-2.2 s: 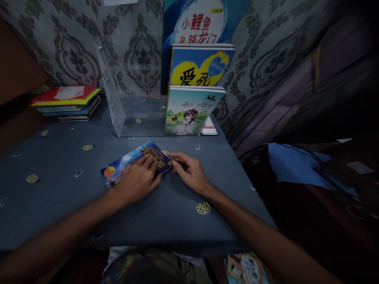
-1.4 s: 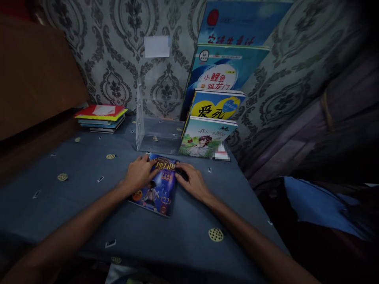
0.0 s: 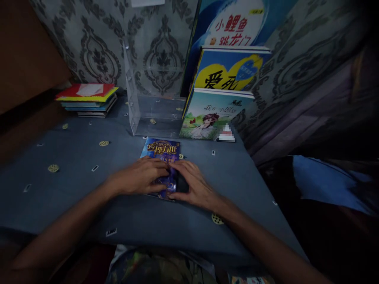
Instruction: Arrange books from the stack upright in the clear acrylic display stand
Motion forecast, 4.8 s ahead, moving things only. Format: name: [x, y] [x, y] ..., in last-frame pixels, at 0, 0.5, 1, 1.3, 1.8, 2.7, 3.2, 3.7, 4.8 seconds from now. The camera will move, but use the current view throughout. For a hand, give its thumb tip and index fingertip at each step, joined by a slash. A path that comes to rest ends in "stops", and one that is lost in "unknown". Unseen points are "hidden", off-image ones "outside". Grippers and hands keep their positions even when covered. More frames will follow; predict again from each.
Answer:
dark blue book with gold title: [159, 166] [157, 168] [156, 169] [156, 169] [157, 165] [190, 134] [221, 120] [225, 113] [219, 109]
left hand: [165, 186]/[169, 178] [154, 154]/[153, 144] [154, 154]/[152, 144] [148, 144]/[146, 137] [147, 142]/[148, 140] [179, 128]/[175, 118] [194, 120]/[197, 110] [198, 114]/[202, 104] [194, 109]/[198, 97]
right hand: [167, 198]/[166, 164] [164, 167]/[171, 141] [166, 182]/[172, 149] [166, 189]/[171, 152] [169, 175]/[180, 140] [205, 143]/[202, 133] [234, 129]/[231, 119] [239, 120]/[234, 107] [233, 118]/[232, 110]

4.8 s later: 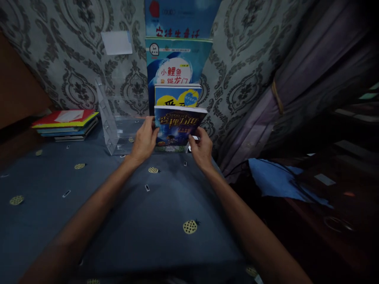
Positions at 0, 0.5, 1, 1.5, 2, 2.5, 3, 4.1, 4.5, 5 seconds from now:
dark blue book with gold title: [177, 128] [173, 135] stops
left hand: [157, 129]/[159, 120] [157, 135]/[155, 118] [157, 135]/[157, 120] [155, 135]/[157, 122] [155, 136]/[157, 122] [155, 136]/[156, 121] [156, 137]/[156, 122] [99, 153]/[106, 150] [74, 121]/[75, 117] [86, 123]/[81, 119]
right hand: [189, 134]/[189, 128] [186, 143]/[184, 135] [187, 135]/[189, 121] [188, 135]/[187, 122] [188, 136]/[187, 123] [188, 136]/[187, 123] [188, 139]/[188, 125] [139, 180]/[134, 181] stops

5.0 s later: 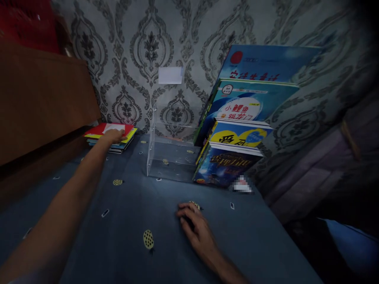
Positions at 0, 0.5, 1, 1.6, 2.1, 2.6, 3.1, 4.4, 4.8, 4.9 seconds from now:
thin red picture puzzle book: [112, 129] [110, 132] [106, 141] [106, 168] [112, 186] [112, 191] [113, 199] [188, 235] stops
left hand: [126, 138]/[121, 134] [120, 139]/[119, 138] [105, 151]/[114, 142] [102, 180]/[112, 173] [103, 188]/[103, 178] [98, 189]/[96, 179] [98, 207]/[96, 193] [163, 208]/[168, 205] [161, 196]/[167, 194] [161, 197]/[167, 195]
right hand: [182, 217]/[175, 220] [182, 218]/[176, 220] [181, 221]/[175, 222] [180, 225]/[172, 225] [180, 226]/[172, 226] [181, 225]/[174, 224] [185, 226]/[176, 225] [186, 229]/[178, 216] [185, 227]/[179, 210] [187, 228]/[181, 209]

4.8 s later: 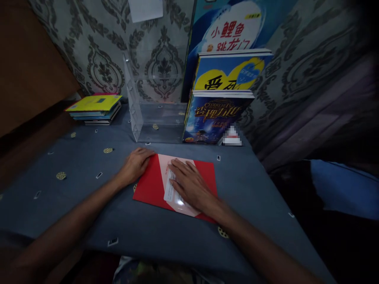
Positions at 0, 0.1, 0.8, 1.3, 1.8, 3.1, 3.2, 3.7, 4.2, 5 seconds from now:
thin red picture puzzle book: [176, 185] [177, 185] [182, 184] [178, 184] [177, 183] [174, 185] [175, 185] [175, 185] [166, 186] [159, 186]
left hand: [149, 157]/[156, 155] [149, 158]/[156, 155] [149, 159]/[154, 160] [148, 158]/[154, 159] [148, 159]/[154, 159] [155, 163]/[159, 160] [156, 163]/[160, 160] [161, 166]/[162, 158] [160, 161]/[163, 155] [191, 183]/[182, 179]
right hand: [172, 178]/[167, 166] [173, 178]/[169, 165] [195, 175]/[192, 162] [151, 194]/[144, 184] [153, 205]/[144, 194] [195, 193]/[193, 188] [195, 190]/[194, 187] [168, 165]/[168, 153] [192, 161]/[186, 154] [209, 156]/[199, 153]

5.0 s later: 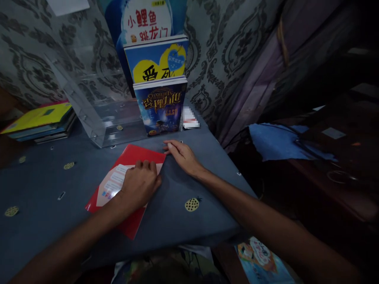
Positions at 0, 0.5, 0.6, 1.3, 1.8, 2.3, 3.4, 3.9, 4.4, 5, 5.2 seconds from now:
thin red picture puzzle book: [126, 186] [127, 186] [127, 186] [131, 186] [130, 180] [137, 171] [136, 172] [133, 175] [130, 175] [133, 173] [138, 172]
left hand: [157, 173]/[150, 172] [156, 170]/[150, 174] [156, 170]/[150, 174] [142, 198]/[148, 176] [124, 215]/[129, 185] [144, 201]/[139, 178] [140, 200]/[145, 194] [144, 203]/[146, 192] [114, 217]/[121, 203] [115, 191]/[119, 189] [121, 171]/[124, 168]
right hand: [167, 144]/[160, 143] [169, 142]/[162, 141] [169, 141]/[162, 140] [162, 155]/[155, 150] [160, 154]/[154, 151] [157, 158]/[152, 153] [154, 169]/[152, 173] [161, 204]/[157, 208] [160, 202]/[155, 208] [153, 175]/[148, 175] [152, 157]/[147, 155]

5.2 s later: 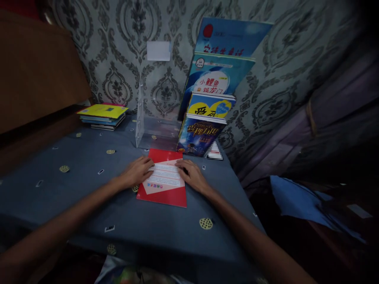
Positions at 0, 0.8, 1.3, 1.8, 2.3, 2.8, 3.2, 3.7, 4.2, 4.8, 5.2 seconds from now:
thin red picture puzzle book: [163, 176] [163, 177] [163, 178] [160, 193] [158, 212] [161, 195] [178, 155] [171, 157] [150, 177] [152, 175] [153, 175]
left hand: [153, 170]/[154, 169] [156, 159]/[159, 155] [155, 160]/[159, 156] [154, 170]/[160, 165] [152, 183]/[159, 177] [148, 178]/[157, 171] [152, 153]/[160, 152] [154, 143]/[160, 148] [155, 157]/[157, 158] [172, 195]/[170, 188] [173, 189]/[172, 189]
right hand: [179, 169]/[174, 166] [180, 165]/[174, 160] [182, 183]/[176, 174] [177, 246]/[175, 204] [182, 244]/[173, 232] [195, 211]/[182, 197] [196, 162]/[195, 166] [184, 161]/[183, 165] [180, 172]/[180, 171] [182, 175]/[178, 173] [181, 175]/[177, 174]

